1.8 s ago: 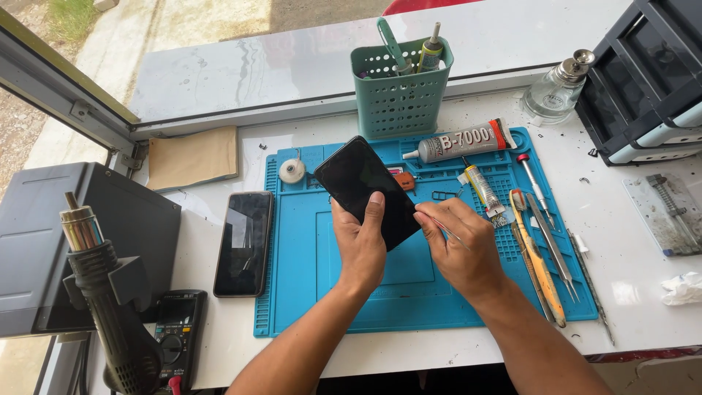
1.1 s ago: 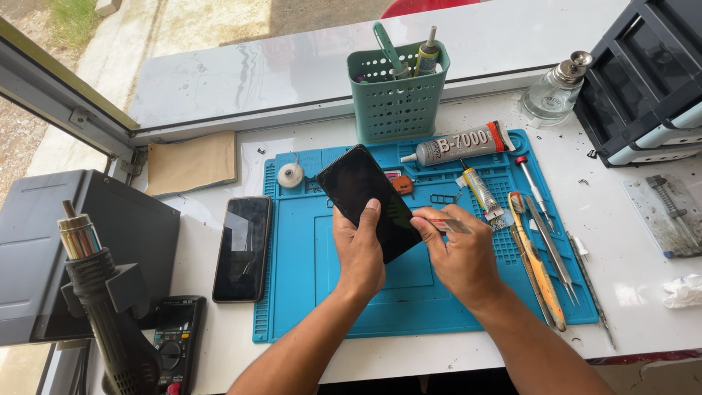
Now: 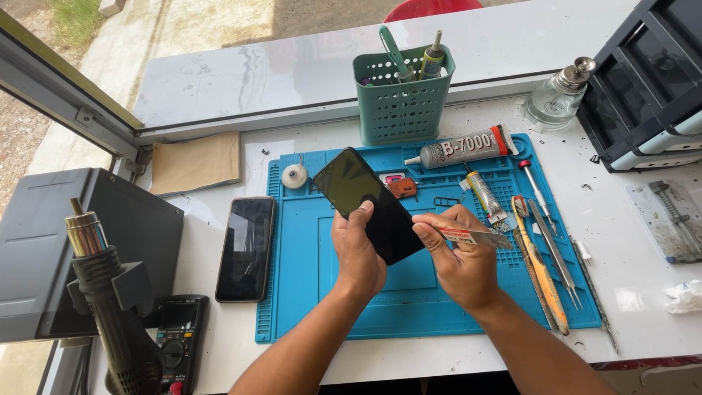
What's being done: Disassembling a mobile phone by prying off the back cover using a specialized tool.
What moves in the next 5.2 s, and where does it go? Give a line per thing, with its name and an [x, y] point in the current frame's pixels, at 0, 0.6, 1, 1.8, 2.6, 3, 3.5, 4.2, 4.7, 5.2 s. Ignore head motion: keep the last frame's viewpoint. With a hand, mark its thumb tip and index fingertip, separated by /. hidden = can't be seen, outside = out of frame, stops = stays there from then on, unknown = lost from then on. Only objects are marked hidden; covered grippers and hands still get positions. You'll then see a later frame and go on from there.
flat metal opening tool with red and white label: [465, 236] [468, 230] [470, 228] [468, 231] [477, 217] [472, 219] [459, 229] [464, 221] [457, 228] [459, 235]
left hand: [368, 202]/[370, 199] [372, 198]/[363, 195] [372, 198]/[366, 197] [367, 195]/[373, 200] [373, 196]/[377, 202] [378, 194]/[377, 196] [383, 200]/[382, 195] [377, 198]/[377, 195] [383, 199]/[383, 196] [381, 204]/[383, 193]
right hand: [420, 222]/[413, 215] [419, 228]/[413, 221] [418, 230]/[410, 227] [414, 236]/[405, 236] [427, 224]/[429, 218] [431, 223]/[432, 219] [426, 216]/[423, 208] [425, 217]/[422, 212] [423, 213]/[420, 208] [426, 208]/[422, 201]

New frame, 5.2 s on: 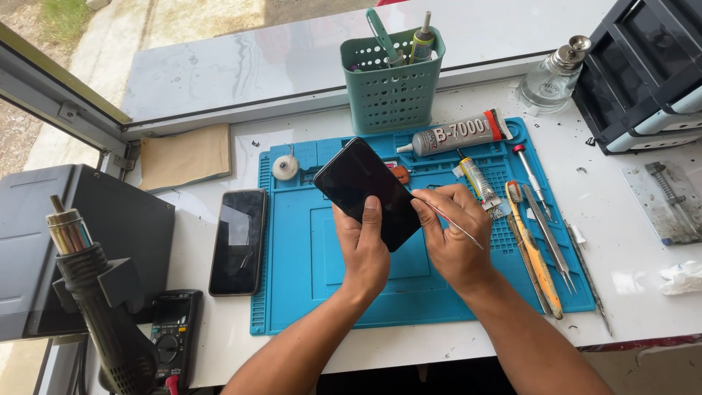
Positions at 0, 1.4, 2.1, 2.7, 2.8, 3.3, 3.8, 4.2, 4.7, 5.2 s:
black smartphone: [369, 193] [383, 188] [385, 192] [406, 209] [411, 211] [422, 210] [424, 213] stops
flat metal opening tool with red and white label: [451, 223] [469, 205] [464, 210] [502, 194] [510, 192] [518, 189] [518, 185] [516, 183] [514, 181] [485, 184]
left hand: [370, 193]/[372, 182] [436, 235]/[349, 158] [419, 231]/[370, 172] [423, 252]/[382, 174] [422, 255]/[383, 175] [426, 264]/[387, 180] [436, 266]/[389, 186] [432, 267]/[386, 184] [429, 267]/[387, 186] [428, 268]/[390, 191]
right hand: [417, 196]/[413, 189] [420, 207]/[417, 201] [416, 214]/[412, 209] [450, 189]/[449, 181] [459, 184]/[457, 175] [470, 179]/[469, 171] [466, 175]/[467, 169] [466, 174]/[468, 166] [467, 172]/[470, 167] [456, 174]/[456, 168]

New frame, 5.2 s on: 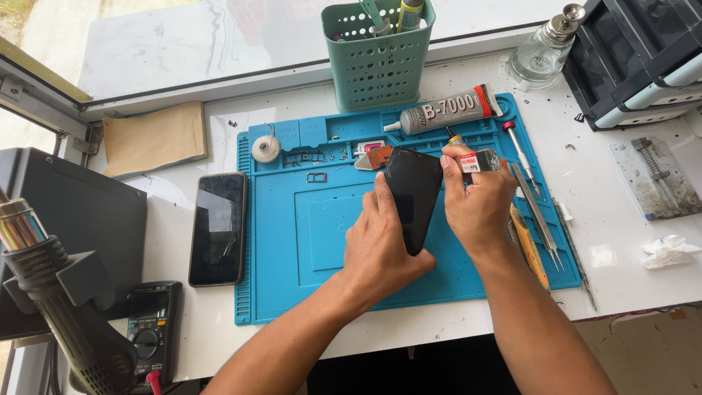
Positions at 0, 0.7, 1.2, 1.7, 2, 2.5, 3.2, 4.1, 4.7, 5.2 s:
black smartphone: [414, 197] [413, 193] [414, 189] [416, 197] [413, 196] [414, 197] [419, 198] [408, 198] [403, 196] [395, 197]
flat metal opening tool with red and white label: [475, 162] [514, 148] [520, 153] [484, 164] [478, 169] [477, 167] [501, 150] [509, 151] [502, 160] [443, 186]
left hand: [417, 251]/[377, 171] [403, 250]/[377, 159] [398, 247]/[378, 154] [405, 254]/[380, 169] [398, 253]/[379, 164] [403, 256]/[381, 168] [398, 257]/[389, 165] [418, 231]/[385, 159] [410, 232]/[382, 163] [413, 229]/[372, 172]
right hand: [445, 152]/[445, 146] [461, 147]/[461, 143] [467, 149]/[467, 148] [446, 152]/[451, 151] [441, 157]/[442, 154] [437, 155]/[437, 153] [450, 160]/[449, 158] [443, 171]/[442, 169] [451, 166]/[437, 164] [421, 175]/[417, 168]

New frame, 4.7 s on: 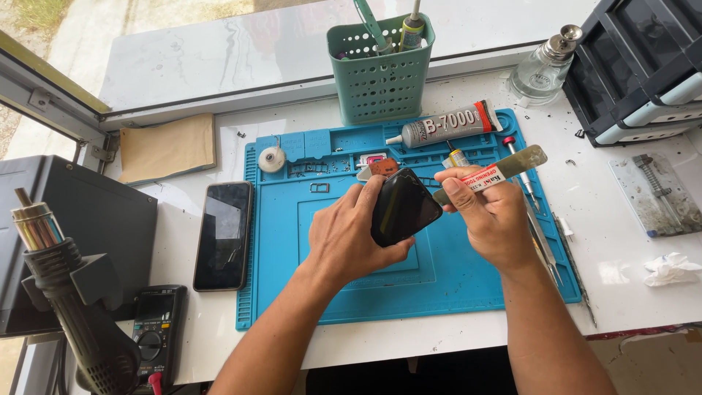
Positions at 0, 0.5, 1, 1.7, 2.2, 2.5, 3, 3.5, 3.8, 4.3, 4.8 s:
black smartphone: [403, 208] [395, 209] [400, 211] [410, 223] [411, 224] [394, 208] [349, 210] [364, 220] [369, 221] [358, 215] [354, 212]
flat metal opening tool with red and white label: [489, 176] [436, 199] [478, 174] [492, 171] [487, 172] [521, 162] [559, 159] [531, 178] stops
black phone back cover: hidden hidden hidden hidden hidden hidden [362, 215] [379, 226] [380, 225] [386, 212] [405, 204]
left hand: [410, 244]/[383, 176] [413, 241]/[374, 184] [414, 241]/[378, 181] [417, 257]/[398, 186] [416, 258]/[400, 186] [411, 236]/[386, 175] [344, 178]/[387, 179] [373, 203]/[393, 188] [380, 210]/[393, 192] [372, 203]/[381, 196] [351, 210]/[372, 194]
right hand: [449, 180]/[436, 177] [420, 188]/[417, 181] [443, 178]/[433, 179] [458, 171]/[445, 176] [453, 171]/[441, 174] [485, 161]/[482, 154] [534, 183]/[573, 148] [548, 182]/[540, 172] [485, 187]/[490, 167] [401, 199]/[407, 153] [425, 193]/[426, 155]

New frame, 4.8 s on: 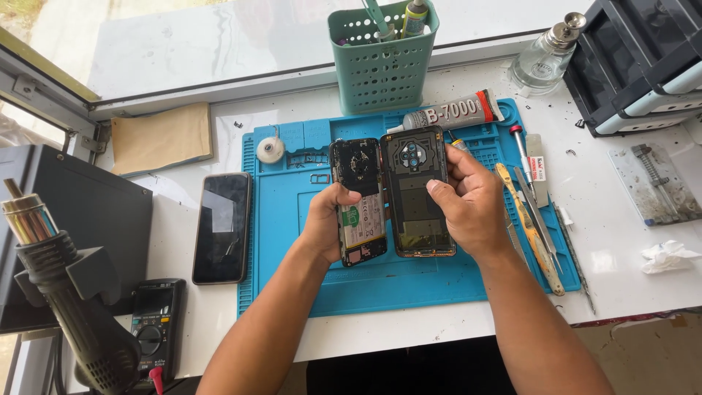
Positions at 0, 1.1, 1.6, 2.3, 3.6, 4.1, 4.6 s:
black smartphone: [358, 202] [356, 201] [354, 203] [361, 211] [376, 217] stops
black phone back cover: [418, 192] [421, 184] [460, 159] [591, 159] stops
left hand: [355, 201]/[375, 184] [345, 200]/[388, 158] [346, 203]/[390, 158] [358, 214]/[396, 168] [380, 194]/[379, 198] [380, 197]/[387, 203] [373, 196]/[393, 193]
right hand: [430, 183]/[430, 145] [430, 172]/[435, 136] [485, 149]/[493, 114] [582, 135]/[605, 98] [400, 182]/[400, 168] [392, 188]/[399, 159] [393, 188]/[400, 159]

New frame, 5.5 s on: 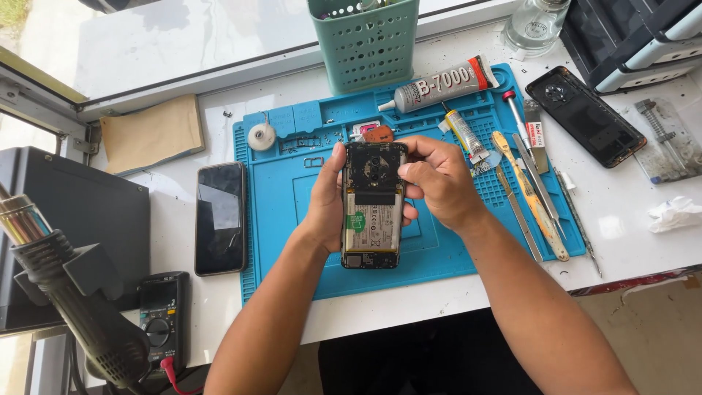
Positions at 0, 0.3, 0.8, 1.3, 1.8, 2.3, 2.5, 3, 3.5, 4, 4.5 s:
black smartphone: [373, 205] [373, 208] [375, 209] [373, 206] [368, 200] [357, 188] [357, 188] [333, 174] [333, 177] [363, 128] [333, 161]
left hand: [339, 147]/[408, 163] [342, 149]/[415, 171] [344, 150]/[417, 173] [343, 148]/[410, 166] [331, 143]/[397, 154] [305, 140]/[375, 133] [303, 141]/[370, 134] [274, 142]/[330, 133] [276, 144]/[337, 127] [333, 142]/[336, 122] [348, 170]/[365, 126]
right hand: [398, 171]/[386, 165] [406, 167]/[387, 153] [410, 165]/[389, 150] [401, 162]/[379, 149] [396, 159]/[388, 137] [366, 179]/[376, 139] [369, 179]/[379, 139] [390, 207]/[352, 187] [358, 210]/[346, 180] [378, 162]/[384, 164] [357, 188]/[365, 198]

